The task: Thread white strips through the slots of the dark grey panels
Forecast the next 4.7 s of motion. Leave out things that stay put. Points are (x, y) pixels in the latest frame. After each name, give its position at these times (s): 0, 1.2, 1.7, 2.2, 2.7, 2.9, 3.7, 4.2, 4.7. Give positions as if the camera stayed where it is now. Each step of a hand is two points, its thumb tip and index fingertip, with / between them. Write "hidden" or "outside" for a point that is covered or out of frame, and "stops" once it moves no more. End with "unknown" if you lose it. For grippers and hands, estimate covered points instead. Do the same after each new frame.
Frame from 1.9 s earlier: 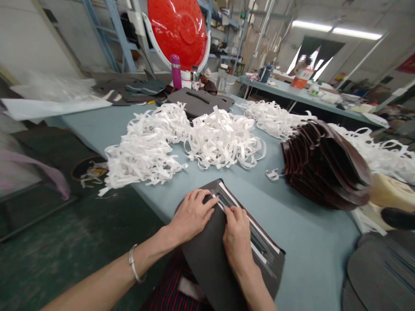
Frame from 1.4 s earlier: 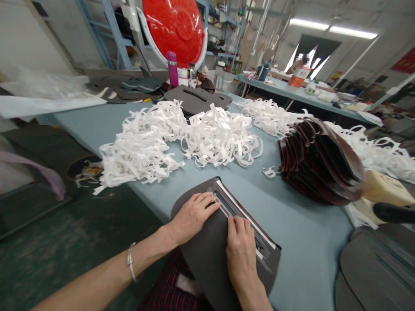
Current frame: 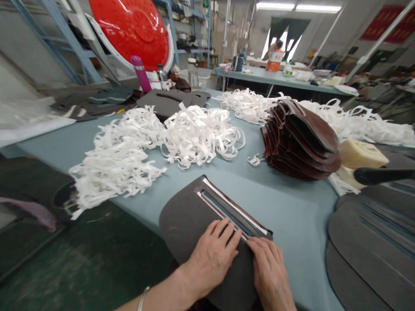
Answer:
dark grey slotted panel with brown back: (214, 242) (214, 239) (205, 233) (223, 210) (229, 211) stops
white strip: hidden hidden hidden hidden hidden hidden hidden (193, 180) (224, 203)
left hand: (234, 246)/(240, 228) (216, 200)/(222, 194) (212, 235)/(209, 205) (185, 187)/(188, 178) (142, 188)/(139, 175) (145, 186)/(147, 181) (150, 180)/(151, 165) (143, 174)/(145, 162) (237, 203)/(234, 209)
right hand: (255, 253)/(246, 243) (222, 203)/(218, 197) (236, 223)/(233, 228) unknown

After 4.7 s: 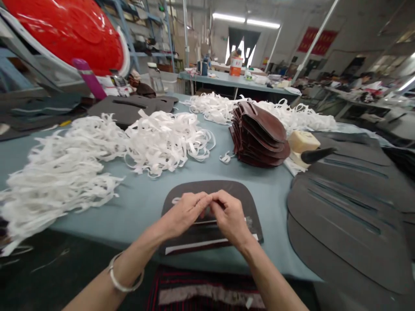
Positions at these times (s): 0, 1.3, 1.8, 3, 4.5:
dark grey slotted panel with brown back: (211, 214) (211, 214) (211, 214) (192, 206) (181, 205)
white strip: (195, 202) (199, 230) (198, 229) (184, 226) (171, 221)
left hand: (206, 199)/(207, 206) (158, 224)/(159, 228) (162, 224)/(163, 225) (176, 235)/(184, 219) (155, 227)/(154, 215)
right hand: (214, 202)/(209, 204) (230, 227)/(233, 233) (233, 225)/(234, 234) (202, 226)/(196, 228) (178, 211)/(178, 216)

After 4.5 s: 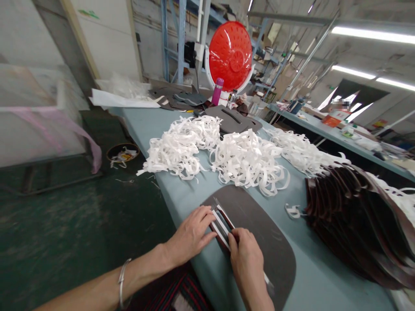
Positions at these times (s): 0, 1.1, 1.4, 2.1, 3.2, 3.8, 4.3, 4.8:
dark grey slotted panel with brown back: (250, 238) (246, 240) (248, 238) (246, 237) (242, 234) (339, 237) outside (399, 217)
white strip: (226, 239) (238, 263) (242, 266) (238, 262) (241, 270) hidden hidden hidden
left hand: (213, 233)/(218, 222) (217, 233)/(221, 221) (218, 233)/(222, 225) (215, 235)/(229, 231) (216, 237)/(230, 234) unknown
right hand: (233, 234)/(231, 238) outside/(261, 299) (278, 304)/(268, 292) (260, 301)/(253, 284) outside/(266, 297) unknown

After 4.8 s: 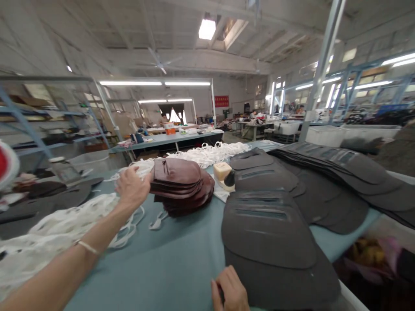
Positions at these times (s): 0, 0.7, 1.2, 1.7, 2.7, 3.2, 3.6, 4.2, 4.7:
dark grey slotted panel with brown back: (267, 229) (267, 223) (230, 260) outside outside outside outside outside outside
left hand: (150, 174)/(137, 168) (229, 251)/(234, 245) (243, 251)/(239, 231) outside/(111, 310) outside outside outside outside outside
right hand: (217, 281)/(215, 293) (252, 239)/(249, 234) unknown

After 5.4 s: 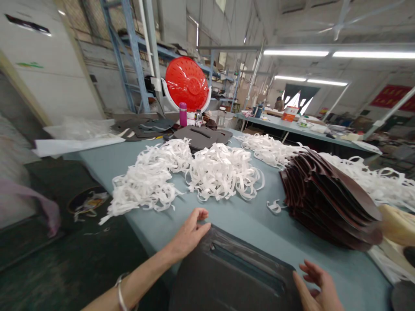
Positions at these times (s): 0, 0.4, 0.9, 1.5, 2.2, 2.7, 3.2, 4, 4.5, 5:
dark grey slotted panel with brown back: (237, 278) outside outside outside outside outside outside outside (223, 299) outside
white strip: hidden hidden (283, 244) (284, 301) (267, 277) (271, 272) (281, 276) (244, 255) (258, 280) (250, 278)
left hand: (209, 223)/(209, 215) (227, 200)/(233, 189) (222, 189)/(224, 178) (225, 260)/(216, 266) (209, 249)/(207, 255) (213, 248)/(206, 255) (212, 248)/(207, 244) (221, 251)/(221, 234) (219, 242)/(227, 231) (217, 243)/(226, 230)
right hand: (293, 269)/(302, 262) (235, 198)/(232, 191) (291, 259)/(291, 272) (301, 307)/outside (303, 299)/outside (305, 296)/(301, 308) (306, 299)/(305, 307) (248, 252)/(254, 263) (228, 241)/(219, 236) outside

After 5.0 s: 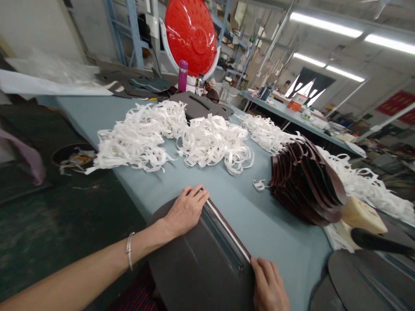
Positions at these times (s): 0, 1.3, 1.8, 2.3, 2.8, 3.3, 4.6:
dark grey slotted panel with brown back: (204, 255) (200, 249) (198, 249) (187, 227) (206, 250) stops
white strip: (227, 229) (234, 237) (221, 225) (181, 198) stops
white strip: hidden hidden hidden hidden (160, 176) (197, 205) (220, 230)
left hand: (202, 205)/(212, 196) (205, 210)/(216, 205) (203, 207)/(212, 201) (144, 174)/(148, 159) (156, 173)/(162, 162) (221, 236)/(221, 234) (194, 201)/(192, 205)
right hand: (260, 274)/(249, 260) (215, 215)/(211, 209) (245, 257)/(245, 250) (209, 211)/(211, 212) (168, 179)/(173, 191) (220, 240)/(214, 248) (244, 256)/(242, 265)

